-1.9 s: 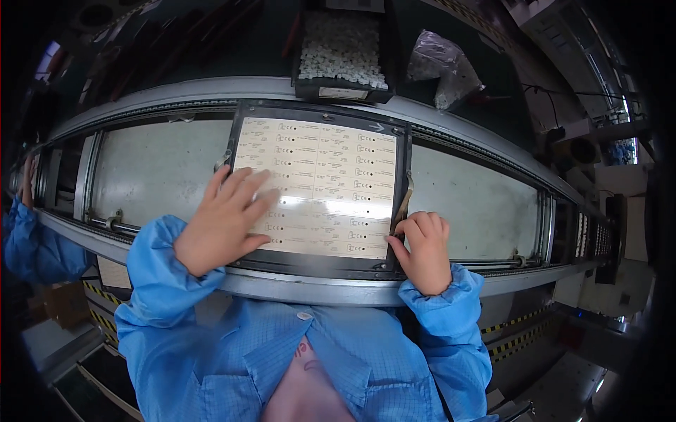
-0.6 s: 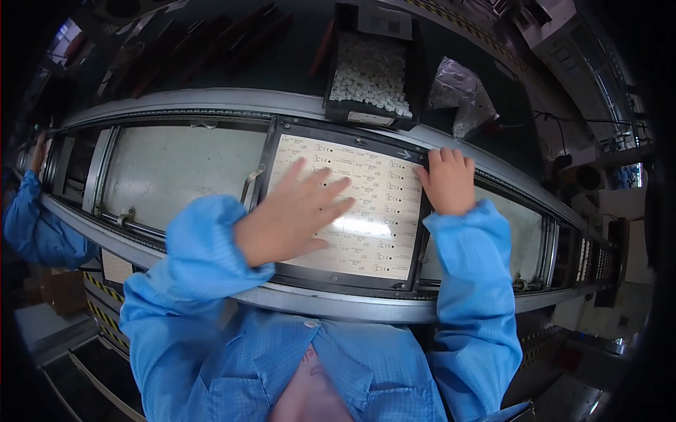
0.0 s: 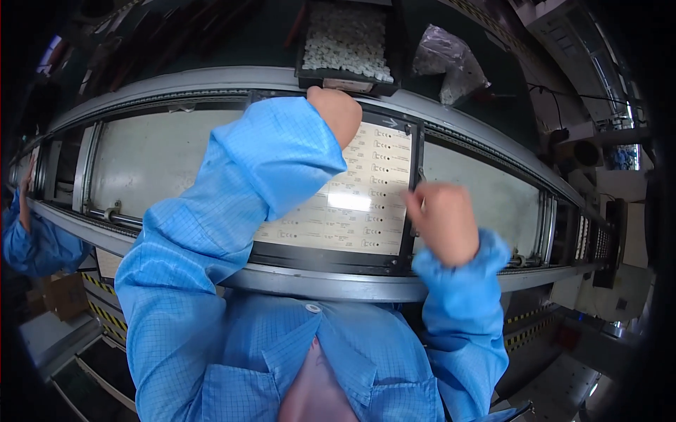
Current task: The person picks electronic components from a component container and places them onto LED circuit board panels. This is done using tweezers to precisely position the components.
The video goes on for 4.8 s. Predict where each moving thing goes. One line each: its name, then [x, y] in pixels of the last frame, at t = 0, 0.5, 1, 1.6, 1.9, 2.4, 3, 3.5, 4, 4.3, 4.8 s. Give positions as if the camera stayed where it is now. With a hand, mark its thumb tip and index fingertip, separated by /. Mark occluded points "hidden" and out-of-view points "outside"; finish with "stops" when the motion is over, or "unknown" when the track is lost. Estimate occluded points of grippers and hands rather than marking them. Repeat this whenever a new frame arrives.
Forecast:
handful of small white components: hidden hidden hidden hidden hidden hidden hidden [345, 43] [336, 80] [333, 158] [340, 173]
left hand: [338, 117]/[331, 118] [317, 236]/[317, 217] [317, 241]/[324, 225] [256, 245]/[242, 246] [263, 225]/[250, 215] [275, 106]/[267, 101] [237, 161]/[227, 154] [250, 208]/[242, 216] [267, 208]/[248, 205] [317, 168]/[310, 157] [308, 181]/[314, 166]
right hand: [402, 195]/[418, 203] [392, 259]/[401, 261] [410, 254]/[414, 255] [409, 239]/[411, 239] [416, 241]/[417, 240] [450, 253]/[452, 251] [323, 62]/[343, 34] [336, 52]/[343, 39] [330, 84]/[347, 81] [325, 185]/[330, 163] [370, 175]/[363, 156]

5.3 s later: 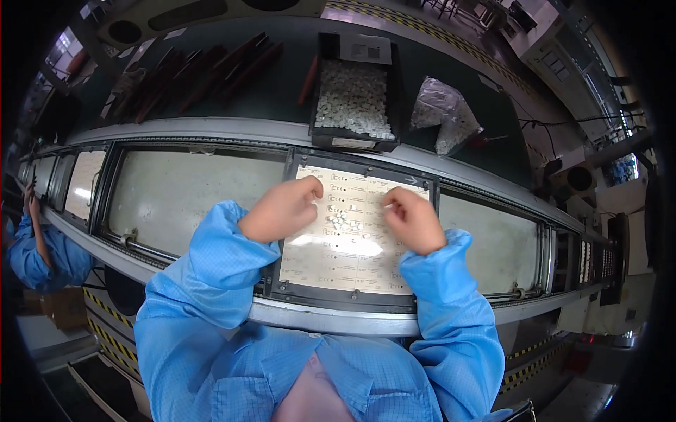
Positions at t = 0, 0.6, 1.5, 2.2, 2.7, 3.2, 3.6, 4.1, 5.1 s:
left hand: [311, 209]/[316, 202] [328, 184]/[331, 181] [319, 181]/[326, 176] [294, 179]/[299, 174] [293, 174]/[298, 170] [299, 171]/[303, 166] [294, 194]/[302, 186] [298, 200]/[303, 193] [300, 182]/[304, 179]
right hand: [387, 210]/[387, 203] [404, 192]/[403, 186] [415, 194]/[417, 185] [407, 208]/[413, 213] [319, 211]/[315, 198] [370, 196]/[371, 187] [378, 196]/[379, 187] [377, 197]/[377, 191] [361, 229]/[361, 223]

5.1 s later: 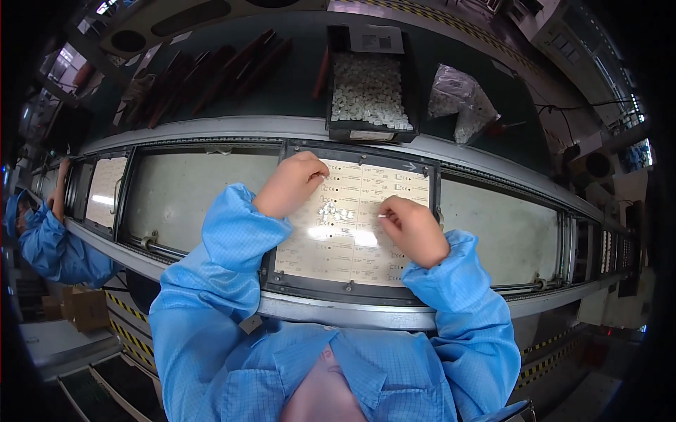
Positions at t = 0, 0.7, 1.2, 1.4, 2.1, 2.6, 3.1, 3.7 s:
left hand: [319, 177]/[323, 173] [323, 181]/[327, 177] [323, 219]/[326, 208] [321, 213]/[324, 204] [328, 194]/[331, 186] [331, 192]/[333, 187] [337, 195]/[338, 186] [340, 231]/[341, 218]
right hand: [382, 222]/[382, 216] [406, 206]/[405, 199] [407, 200]/[405, 192] [407, 202]/[405, 195] [360, 226]/[358, 211] [408, 221]/[404, 211] [416, 214]/[414, 205] [417, 216]/[415, 210]

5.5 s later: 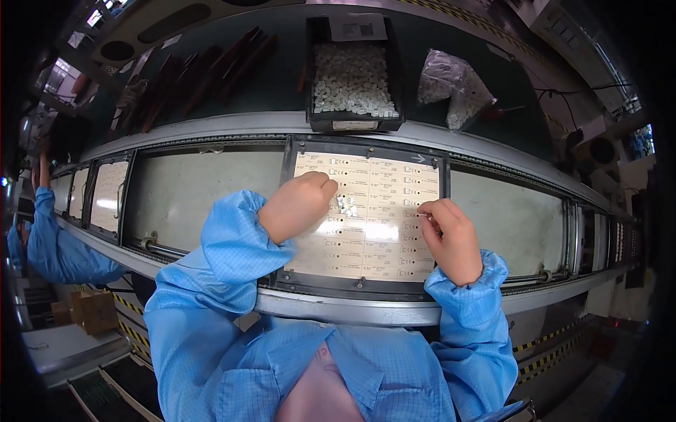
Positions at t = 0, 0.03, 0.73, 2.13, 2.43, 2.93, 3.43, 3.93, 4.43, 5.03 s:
left hand: [324, 200]/[326, 196] [324, 200]/[327, 196] [324, 199]/[326, 195] [356, 203]/[363, 197] [350, 200]/[358, 190] [361, 202]/[367, 195] [330, 202]/[334, 196] [343, 211]/[350, 205] [345, 214]/[353, 206] [362, 225]/[368, 216]
right hand: [425, 220]/[424, 212] [426, 220]/[425, 211] [416, 216]/[415, 206] [408, 220]/[408, 212] [367, 224]/[366, 213] [415, 224]/[413, 215] [425, 229]/[424, 221] [422, 233]/[419, 221] [379, 222]/[375, 207] [437, 248]/[436, 239]

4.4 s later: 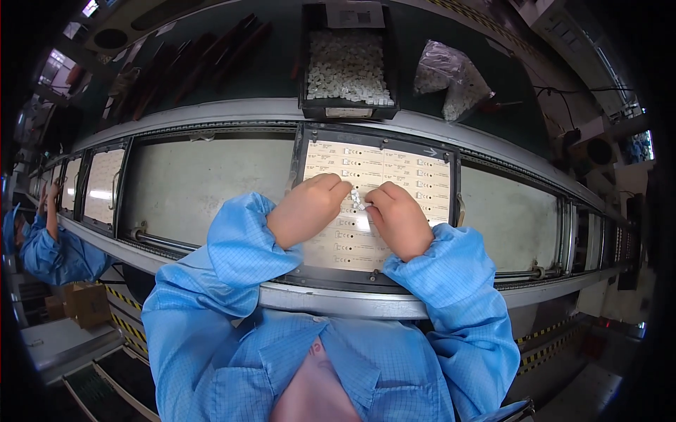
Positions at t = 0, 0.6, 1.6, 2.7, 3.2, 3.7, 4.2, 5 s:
left hand: [336, 203]/[344, 195] [353, 215]/[360, 206] [339, 216]/[347, 205] [358, 198]/[364, 195] [344, 221]/[352, 212] [349, 228]/[356, 220] [350, 232]/[355, 225] [370, 200]/[379, 194]
right hand: [370, 212]/[367, 196] [429, 240]/[429, 231] [384, 224]/[377, 209] [432, 250]/[433, 242] [427, 248]/[428, 240] [384, 205]/[388, 196] [452, 237]/[453, 226] [436, 260]/[435, 252]

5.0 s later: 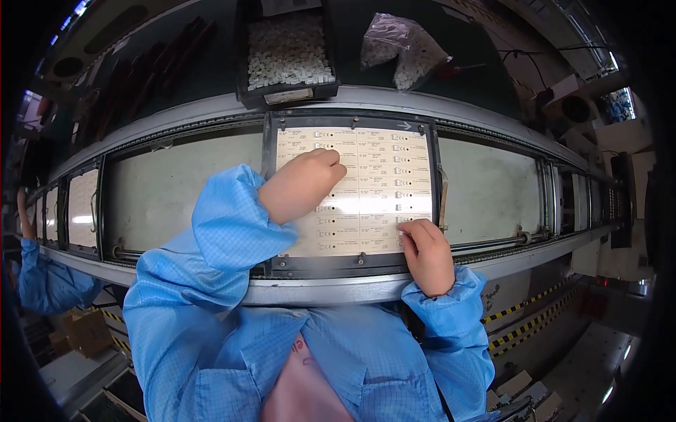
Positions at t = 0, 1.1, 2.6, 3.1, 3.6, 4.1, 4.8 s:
left hand: [327, 182]/[336, 175] [313, 228]/[322, 216] [282, 161]/[285, 137] [289, 61]/[294, 58] [281, 54]/[286, 49] [305, 241]/[311, 228] [291, 217]/[285, 211]
right hand: [407, 236]/[404, 228] [389, 206]/[391, 199] [405, 248]/[406, 240] [419, 256]/[420, 242] [418, 248]/[419, 237] [336, 241]/[329, 223] [308, 249]/[300, 235]

